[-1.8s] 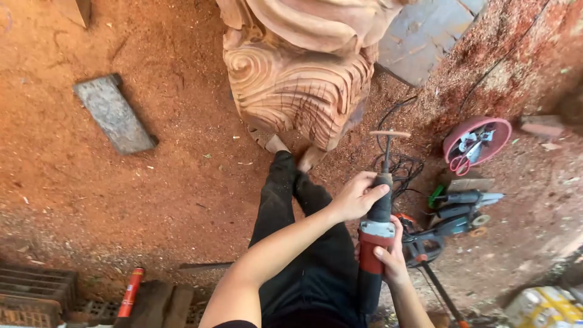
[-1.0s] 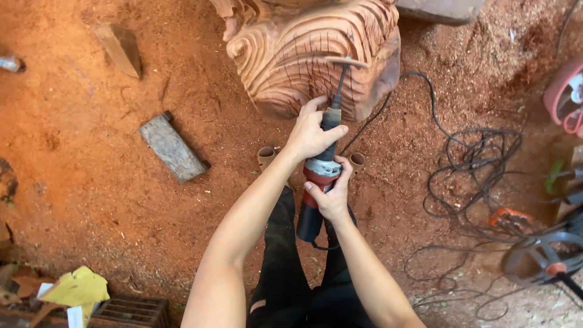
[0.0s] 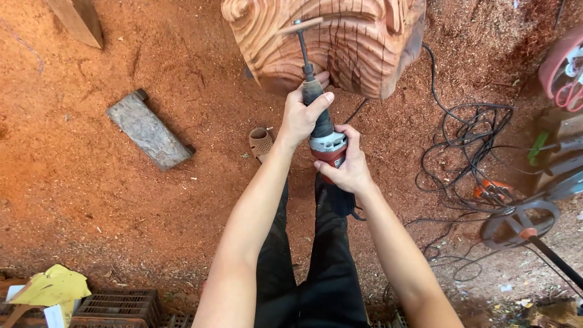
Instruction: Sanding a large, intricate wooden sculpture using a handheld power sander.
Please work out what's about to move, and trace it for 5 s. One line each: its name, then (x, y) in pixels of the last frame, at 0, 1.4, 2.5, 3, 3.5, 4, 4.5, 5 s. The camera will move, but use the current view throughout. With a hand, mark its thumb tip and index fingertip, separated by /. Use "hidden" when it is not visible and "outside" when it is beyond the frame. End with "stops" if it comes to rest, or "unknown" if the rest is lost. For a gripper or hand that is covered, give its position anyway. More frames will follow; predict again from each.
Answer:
red and black power sander: (328, 142) (345, 136) (337, 135) (331, 136) (335, 133) (365, 124) (357, 129) (364, 129)
left hand: (332, 94)/(327, 75) (336, 91)/(334, 97) (322, 91)/(325, 96) (314, 98)/(319, 102) (314, 97)/(322, 100) (361, 73)/(338, 61) (354, 78)/(332, 69) (371, 69)/(357, 70)
right hand: (316, 161)/(338, 125) (339, 160)/(350, 118) (334, 160)/(342, 117) (333, 164)/(337, 120) (335, 161)/(338, 117) (356, 151)/(374, 104) (348, 155)/(365, 110) (345, 151)/(375, 106)

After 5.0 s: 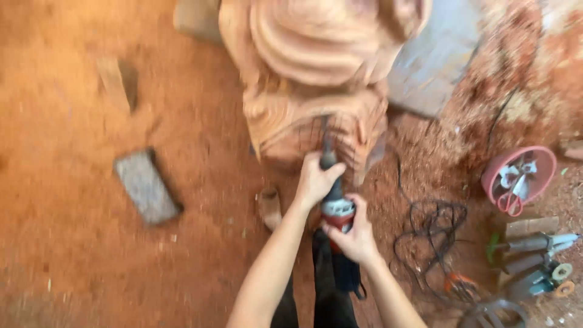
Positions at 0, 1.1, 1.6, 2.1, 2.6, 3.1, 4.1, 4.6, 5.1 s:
red and black power sander: (338, 209) (335, 199) (338, 196) (342, 195) (340, 194) (346, 190) (342, 189) (335, 182) (338, 177)
left hand: (345, 167)/(335, 166) (336, 160)/(330, 166) (331, 158)/(327, 166) (332, 156)/(330, 159) (331, 157)/(326, 150) (345, 151)/(338, 156) (355, 155)/(347, 157) (340, 147)/(332, 152) (348, 136)/(343, 143)
right hand: (323, 224)/(347, 193) (326, 223)/(344, 183) (331, 221)/(342, 183) (336, 216)/(343, 181) (333, 210)/(344, 177) (336, 204)/(352, 174) (331, 200)/(354, 179) (326, 193)/(345, 169) (328, 191)/(347, 165)

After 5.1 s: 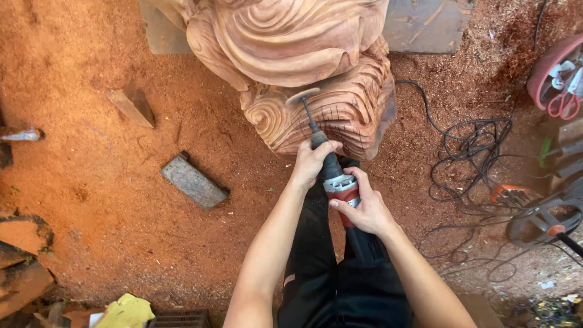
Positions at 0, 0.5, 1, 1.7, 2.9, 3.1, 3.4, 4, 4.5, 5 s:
red and black power sander: (340, 183) (341, 175) (346, 173) (354, 172) (353, 178) (344, 180) (320, 184) (279, 186) (279, 188) (267, 181)
left hand: (342, 141)/(339, 146) (335, 134)/(336, 142) (336, 134)/(337, 141) (336, 135)/(338, 140) (331, 141)/(335, 140) (333, 143)/(328, 145) (316, 147)/(313, 153) (287, 151)/(287, 153) (289, 151)/(288, 152) (276, 139)/(277, 146)
right hand: (332, 202)/(346, 169) (333, 196)/(345, 162) (337, 194)/(347, 161) (349, 195)/(352, 158) (352, 202)/(352, 166) (337, 203)/(345, 167) (310, 202)/(324, 171) (264, 201)/(287, 175) (262, 202)/(285, 177) (253, 193)/(274, 168)

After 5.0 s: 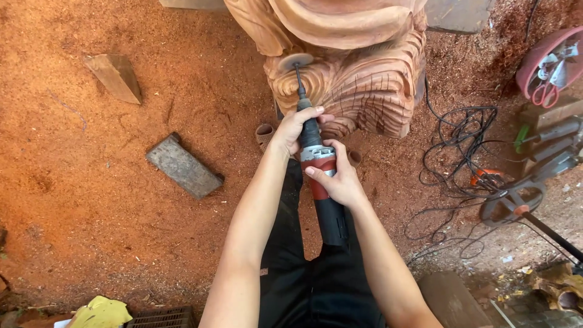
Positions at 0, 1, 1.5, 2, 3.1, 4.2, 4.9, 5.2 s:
red and black power sander: (317, 154) (306, 161) (278, 160) (278, 156) (291, 163) (319, 154) (343, 149) (343, 147)
left hand: (330, 107)/(327, 116) (320, 122)/(309, 125) (306, 128)/(297, 128) (297, 121)/(292, 123) (303, 123)/(296, 124) (304, 113)/(309, 117) (318, 115)/(326, 108) (321, 111)/(327, 109)
right hand: (305, 167)/(324, 140) (309, 171)/(317, 150) (276, 170)/(295, 154) (276, 165)/(293, 148) (290, 172)/(304, 151) (318, 168)/(325, 137) (340, 164)/(343, 132) (338, 165)/(342, 132)

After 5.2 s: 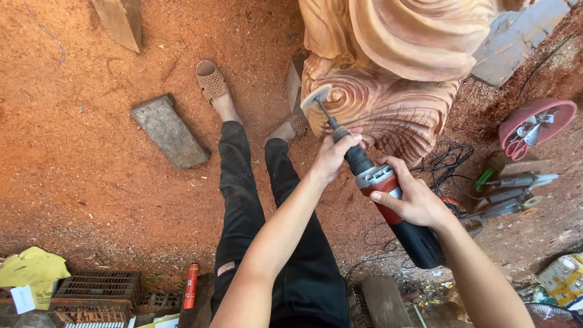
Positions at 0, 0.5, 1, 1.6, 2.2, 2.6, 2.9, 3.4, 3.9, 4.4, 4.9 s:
red and black power sander: (375, 177) (345, 182) (330, 182) (291, 167) (284, 174) (297, 163) (296, 169) stops
left hand: (363, 136)/(363, 132) (358, 142)/(351, 139) (350, 148)/(345, 137) (321, 143)/(323, 125) (323, 159)/(328, 123) (325, 133)/(320, 123) (323, 142)/(319, 135) (327, 141)/(321, 136) (322, 140)/(318, 128) (325, 140)/(321, 125) (325, 141)/(319, 123)
right hand: (371, 195)/(378, 162) (341, 191)/(356, 165) (323, 194)/(341, 172) (285, 173)/(308, 162) (275, 182)/(297, 173) (295, 174)/(314, 158) (290, 178)/(312, 163) (289, 177)/(311, 162) (288, 177)/(308, 162) (291, 179)/(312, 162) (294, 178)/(313, 162)

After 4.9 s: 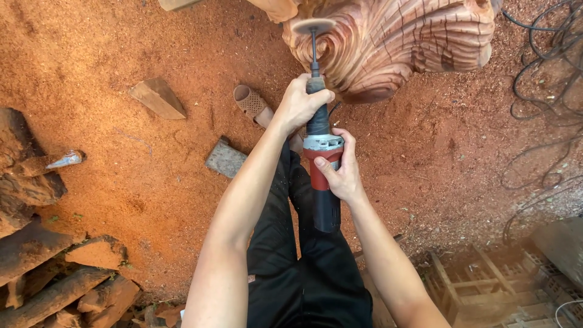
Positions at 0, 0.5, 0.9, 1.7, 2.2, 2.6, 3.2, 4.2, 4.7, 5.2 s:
red and black power sander: (322, 142) (324, 139) (332, 137) (332, 136) (342, 125) (357, 122) (390, 125) (407, 113) (401, 107) (408, 95)
left hand: (335, 99)/(324, 85) (332, 93)/(324, 82) (345, 91)/(338, 92) (341, 88)/(338, 83) (355, 73)/(355, 80) (366, 72)/(362, 81) (394, 71)/(392, 74) (403, 55)/(402, 61) (394, 49)/(396, 60) (396, 40)/(401, 44)
right hand: (316, 156)/(335, 128) (317, 152)/(335, 125) (324, 150)/(345, 122) (323, 149)/(344, 120) (333, 138)/(356, 107) (347, 139)/(370, 108) (384, 144)/(401, 105) (401, 132)/(415, 91) (393, 123)/(407, 82) (402, 116)/(413, 74)

